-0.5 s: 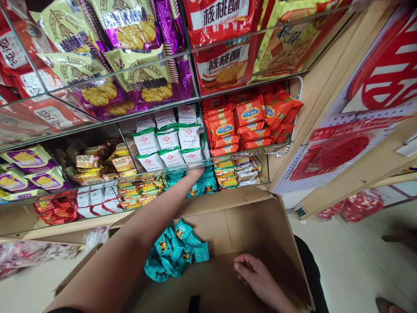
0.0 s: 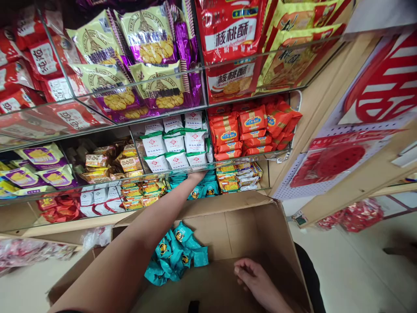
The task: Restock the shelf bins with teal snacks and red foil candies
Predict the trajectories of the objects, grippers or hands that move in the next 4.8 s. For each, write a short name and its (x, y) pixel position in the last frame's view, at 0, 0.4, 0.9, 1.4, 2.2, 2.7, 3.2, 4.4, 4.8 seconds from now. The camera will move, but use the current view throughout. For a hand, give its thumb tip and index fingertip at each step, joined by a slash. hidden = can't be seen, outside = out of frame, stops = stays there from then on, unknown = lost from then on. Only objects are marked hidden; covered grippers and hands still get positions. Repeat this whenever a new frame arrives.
teal snack packet: (201, 256) (201, 256) (203, 258) (213, 261) (232, 251) (223, 260) (196, 218) hidden hidden
right hand: (235, 266)/(235, 272) (235, 268)/(236, 273) (236, 266)/(236, 270) (234, 255)/(234, 253) (242, 245)/(239, 247) (239, 257)/(235, 248) (238, 261)/(238, 264) (241, 266)/(243, 272) (241, 265)/(242, 271)

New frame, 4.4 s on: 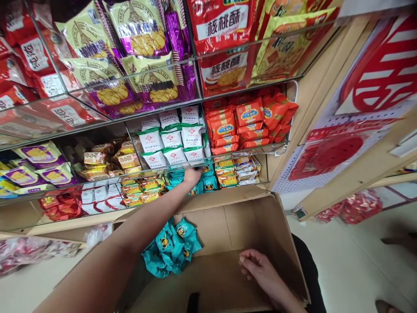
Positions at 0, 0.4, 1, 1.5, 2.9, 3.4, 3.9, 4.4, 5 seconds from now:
teal snack packet: hidden hidden hidden hidden hidden hidden hidden (213, 250) (210, 266)
left hand: (206, 167)/(202, 161) (206, 166)/(202, 159) (203, 166)/(194, 164) (191, 195)/(192, 180) (193, 195)/(192, 182) (185, 257)/(194, 237) (187, 249)/(189, 249) (196, 238)/(203, 238) (209, 270)/(203, 240)

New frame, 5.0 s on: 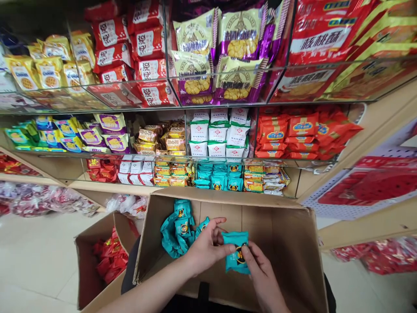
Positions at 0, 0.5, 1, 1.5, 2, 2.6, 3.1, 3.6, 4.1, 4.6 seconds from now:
teal snack packet: (237, 252) (228, 176) (226, 168) (231, 168) hidden hidden hidden hidden hidden hidden
teal snack packet: (203, 227) (203, 227) (203, 227) (203, 227) (203, 227) (203, 227) (203, 224) (233, 247) (251, 243) (230, 215)
left hand: (238, 255)/(231, 229) (228, 181)/(227, 174) (228, 171)/(224, 164) (233, 169)/(227, 166) unknown
right hand: (243, 249)/(236, 243) (246, 254)/(243, 258) unknown

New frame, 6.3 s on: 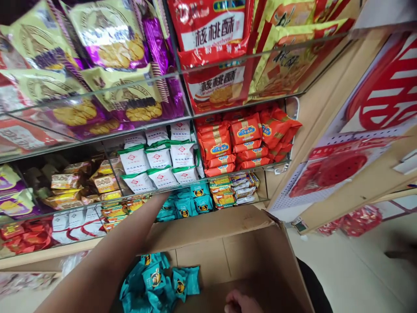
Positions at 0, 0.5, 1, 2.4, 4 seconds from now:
teal snack packet: hidden hidden hidden (227, 294) (163, 213)

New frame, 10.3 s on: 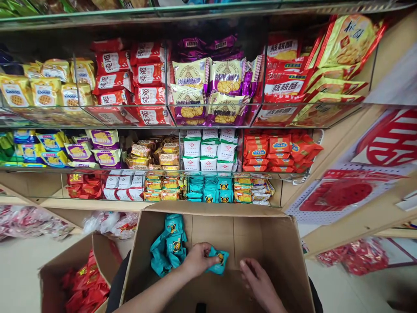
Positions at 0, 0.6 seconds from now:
teal snack packet: (218, 261) (241, 257)
left hand: (220, 260)/(215, 260) (235, 240)/(239, 244)
right hand: (241, 262)/(240, 264) (254, 243)/(250, 257)

